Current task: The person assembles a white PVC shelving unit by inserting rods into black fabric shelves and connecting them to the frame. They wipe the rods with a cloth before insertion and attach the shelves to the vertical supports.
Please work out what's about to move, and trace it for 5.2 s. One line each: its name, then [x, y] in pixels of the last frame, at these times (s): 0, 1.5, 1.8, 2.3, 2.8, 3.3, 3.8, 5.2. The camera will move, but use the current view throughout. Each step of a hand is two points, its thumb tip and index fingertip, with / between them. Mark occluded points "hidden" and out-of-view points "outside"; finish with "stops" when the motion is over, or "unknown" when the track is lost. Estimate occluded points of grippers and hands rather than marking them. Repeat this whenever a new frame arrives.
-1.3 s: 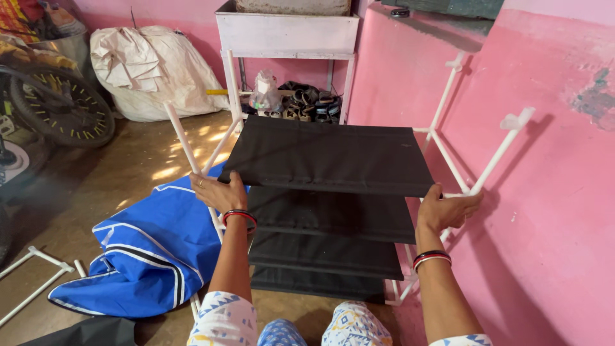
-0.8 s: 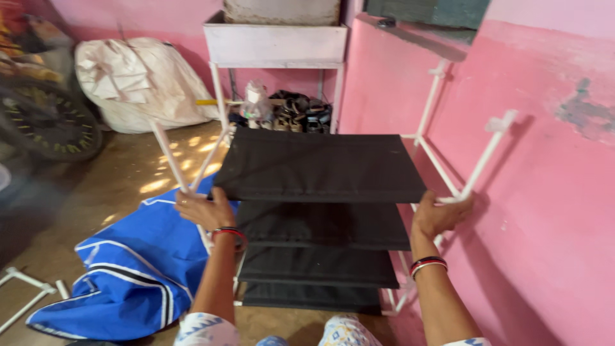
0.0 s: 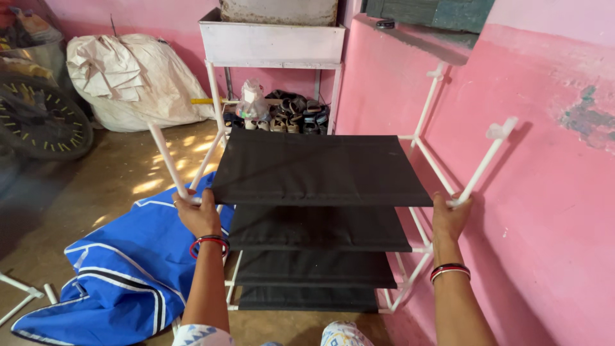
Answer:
white PVC rack with black shelves: [322, 210] [275, 248] stops
left hand: [204, 190]/[192, 195] outside outside outside outside outside outside outside
right hand: [436, 196]/[453, 198] outside outside outside outside outside outside outside

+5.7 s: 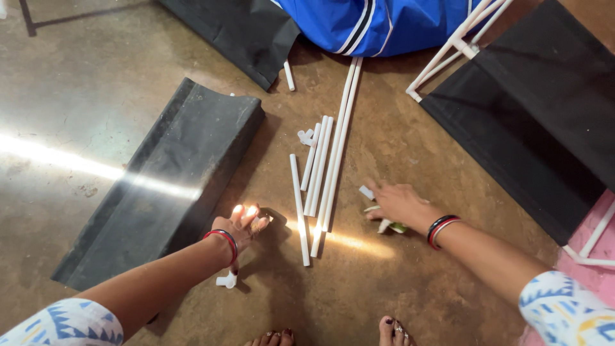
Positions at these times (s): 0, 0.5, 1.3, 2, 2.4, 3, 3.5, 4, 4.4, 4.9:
white cloth with green print: [389, 222] [337, 173] [321, 162] [301, 90] [343, 128] [396, 21] [439, 26] outside outside outside
white plastic corner connector: hidden [251, 227] [278, 172] hidden hidden outside outside outside outside hidden
white plastic corner connector: [367, 193] [334, 147] [326, 122] hidden hidden [303, 150] stops
left hand: [231, 276]/[266, 217] [255, 251]/[249, 222] [272, 176]/[274, 166] [318, 88]/[318, 115] [348, 56]/[340, 71] outside outside outside outside outside
right hand: [372, 217]/[374, 188] [337, 154]/[336, 142] [311, 154]/[318, 134] [318, 125]/[322, 94] [367, 46]/[358, 48] outside outside outside outside outside

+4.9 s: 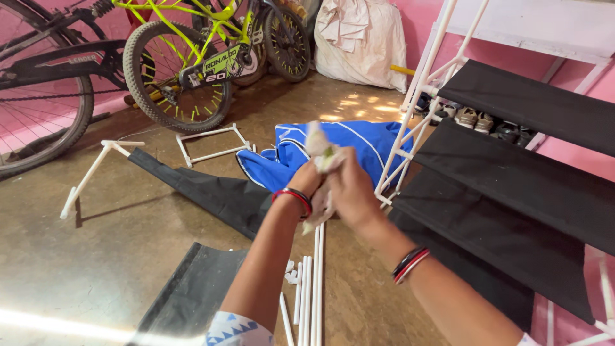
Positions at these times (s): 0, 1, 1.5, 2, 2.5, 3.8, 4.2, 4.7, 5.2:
white cloth with green print: [322, 168] [326, 162] [323, 172] [332, 181] [329, 204] [335, 180] [349, 203] [356, 195] [324, 184]
white plastic corner connector: hidden hidden hidden hidden [330, 158] hidden [328, 156] [318, 169] hidden
left hand: [322, 150]/[335, 166] [295, 139]/[323, 159] [301, 146]/[327, 168] [333, 147]/[338, 169] [324, 142]/[323, 167] [305, 134]/[322, 164] [316, 129]/[341, 144] [310, 144]/[329, 168] [313, 144]/[326, 185]
right hand: [334, 165]/[335, 157] [327, 172]/[330, 155] [334, 179]/[318, 155] [331, 180]/[335, 165] [332, 175]/[337, 167] [330, 167]/[327, 152] [326, 172]/[323, 167] [346, 157]/[353, 141] [325, 186]/[329, 168]

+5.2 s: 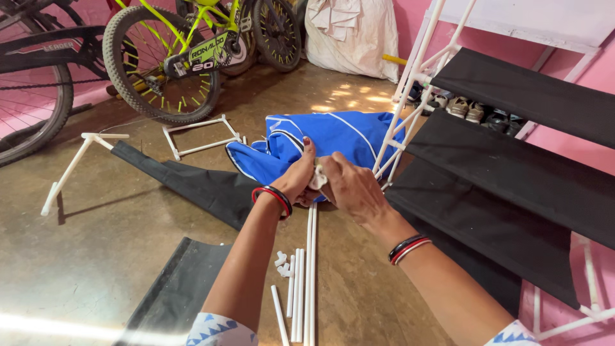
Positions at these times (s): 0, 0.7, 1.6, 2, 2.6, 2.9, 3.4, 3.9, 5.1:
white cloth with green print: [320, 178] [336, 170] [346, 216] [366, 213] [337, 167] [324, 189] [327, 168] [356, 185] [358, 177]
left hand: [308, 137]/[322, 179] [326, 150]/[331, 165] [326, 146]/[331, 156] [341, 154]/[337, 156] [320, 141]/[321, 168] [321, 139]/[320, 172] [327, 152]/[328, 165] [308, 141]/[332, 150] [314, 151]/[317, 170]
right hand: [321, 180]/[325, 161] [330, 171]/[340, 157] [337, 157]/[337, 158] [339, 156]/[341, 165] [333, 156]/[337, 146] [324, 190]/[327, 172] [330, 174]/[335, 164] [367, 137]/[341, 154] [359, 135]/[351, 140]

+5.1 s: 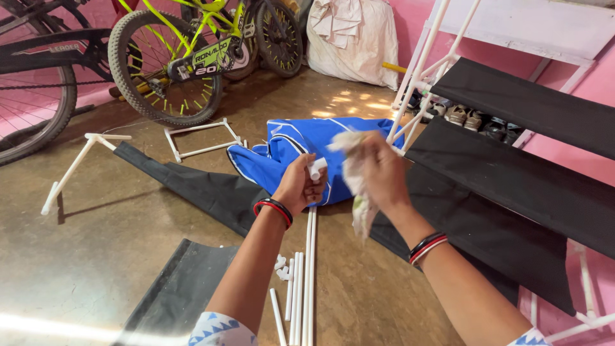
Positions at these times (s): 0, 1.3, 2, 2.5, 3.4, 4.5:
white cloth with green print: [357, 181] [346, 185] [338, 193] [341, 184] [368, 199] [317, 181]
white plastic corner connector: [317, 168] [317, 160] [326, 158] [331, 159] [320, 161] hidden
left hand: [314, 154]/[317, 174] [310, 146]/[319, 148] [316, 147]/[326, 151] [321, 145]/[329, 148] [317, 140]/[317, 133] [289, 136]/[336, 152]
right hand: [359, 140]/[351, 145] [345, 156]/[335, 139] [333, 162]/[334, 154] [334, 165]/[334, 159] [361, 138]/[349, 147] [323, 175]/[316, 155]

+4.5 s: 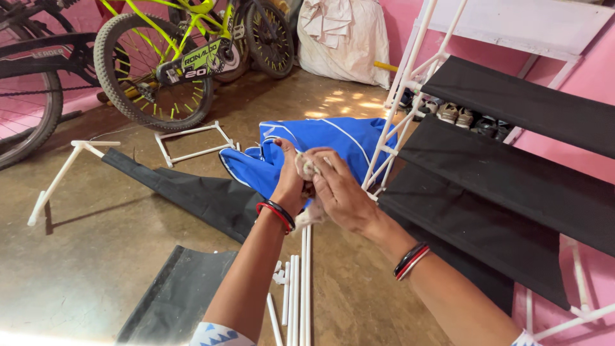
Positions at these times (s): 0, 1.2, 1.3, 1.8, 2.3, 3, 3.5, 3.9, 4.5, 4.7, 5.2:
white cloth with green print: [309, 183] [342, 196] [343, 214] [333, 207] [345, 226] [417, 228] [573, 267] outside outside outside [589, 184]
white plastic corner connector: hidden [331, 165] [331, 172] [334, 166] [326, 173] [412, 164] [598, 171] outside outside outside [603, 96]
left hand: [281, 138]/[329, 153] [302, 140]/[330, 162] [313, 141]/[328, 170] [320, 140]/[328, 153] [301, 149]/[327, 163] [401, 155]/[408, 155] [581, 180]/[578, 169] outside outside outside [521, 89]/[520, 97]
right hand: [315, 177]/[308, 157] [353, 156]/[352, 139] [339, 166]/[334, 152] [344, 162]/[345, 162] [344, 165]/[334, 175] [411, 165]/[421, 149] outside/[598, 173] outside outside outside [608, 100]/[602, 80]

